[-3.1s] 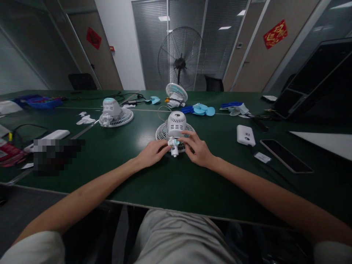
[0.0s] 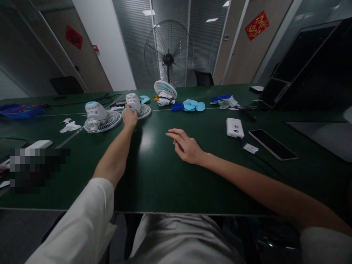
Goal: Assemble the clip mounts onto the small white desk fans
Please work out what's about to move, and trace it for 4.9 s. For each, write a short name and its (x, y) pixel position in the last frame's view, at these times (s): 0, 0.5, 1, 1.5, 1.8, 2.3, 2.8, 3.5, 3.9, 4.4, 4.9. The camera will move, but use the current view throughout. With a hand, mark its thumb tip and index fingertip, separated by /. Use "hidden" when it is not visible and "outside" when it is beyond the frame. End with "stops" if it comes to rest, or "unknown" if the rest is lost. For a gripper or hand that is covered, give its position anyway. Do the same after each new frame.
small white desk fan with blue motor cap: (100, 117) (100, 117) (100, 117) (101, 116) (100, 116) (100, 116) (100, 116) (100, 116) (102, 123) (141, 135) (187, 131)
white plastic clip mount: (91, 126) (91, 126) hidden hidden hidden hidden hidden hidden (114, 136) (143, 160) (180, 158)
left hand: (136, 111)/(131, 108) (126, 114)/(121, 108) (103, 120)/(93, 115) (100, 123)/(93, 119) (101, 123)/(97, 119) (103, 123)/(100, 119) (109, 119)/(103, 116) (100, 122)/(95, 119) (110, 126)/(106, 125) (146, 144)/(141, 144) (186, 137)/(186, 141)
right hand: (177, 145)/(167, 134) (176, 145)/(167, 136) (176, 145)/(167, 137) (176, 146)/(167, 138) (176, 146)/(167, 139) (176, 146)/(167, 139) (175, 146)/(166, 140) (175, 147)/(166, 141) (175, 147)/(166, 142) (178, 140)/(169, 133) (191, 135)/(184, 126)

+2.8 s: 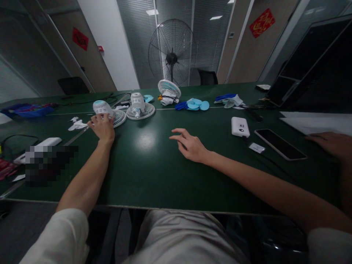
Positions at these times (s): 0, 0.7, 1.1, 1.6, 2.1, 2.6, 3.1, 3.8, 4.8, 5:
small white desk fan with blue motor cap: (106, 114) (106, 115) (107, 121) (146, 133) (192, 129) (192, 129) (188, 124) stops
white plastic clip mount: hidden hidden (119, 134) (148, 157) (185, 156) (185, 156) (185, 156) (185, 156) (163, 133) (165, 132)
small white screw knob: hidden hidden hidden hidden (161, 128) (164, 126) (168, 125) (190, 129) (184, 131) (184, 130)
left hand: (114, 118)/(109, 115) (106, 121)/(101, 117) (116, 124)/(111, 123) (150, 142)/(146, 142) (191, 135)/(190, 139) (164, 132)/(169, 130) (169, 128)/(171, 122) (186, 144)/(187, 135) (168, 134)/(167, 130) (170, 134)/(170, 129)
right hand: (179, 145)/(170, 138) (179, 145)/(171, 140) (179, 145)/(170, 140) (182, 138)/(173, 131) (195, 133)/(188, 124) (191, 136)/(182, 129) (183, 138)/(177, 127) (188, 133)/(187, 126) (183, 134)/(182, 128) (183, 134)/(182, 128)

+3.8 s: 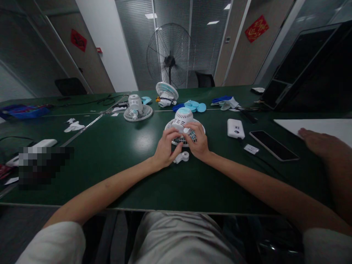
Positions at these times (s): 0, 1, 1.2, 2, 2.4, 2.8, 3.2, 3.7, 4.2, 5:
small white desk fan with blue motor cap: (184, 125) (184, 126) (184, 126) (184, 126) (184, 126) (185, 126) (185, 127) (178, 128) stops
white plastic clip mount: (182, 157) (160, 134) (162, 134) (168, 134) (169, 136) (171, 136) (174, 139) (170, 142) stops
small white screw knob: (186, 131) (181, 132) (181, 132) (178, 135) (177, 136) (178, 136) (179, 135) (176, 139) stops
left hand: (183, 145)/(184, 136) (165, 136)/(165, 132) (167, 136)/(167, 131) (170, 139)/(169, 132) (171, 141)/(170, 134) (172, 143)/(173, 136) (174, 147)/(173, 139) (167, 139)/(168, 139) (168, 140)/(169, 139) (169, 143)/(169, 135)
right hand: (185, 134)/(184, 127) (180, 136)/(179, 130) (180, 136)/(179, 129) (179, 139)/(177, 132) (179, 138)/(175, 133) (177, 140)/(177, 134) (180, 136)/(183, 141) (180, 143)/(178, 138) (180, 140)/(179, 137) (179, 145)/(177, 137)

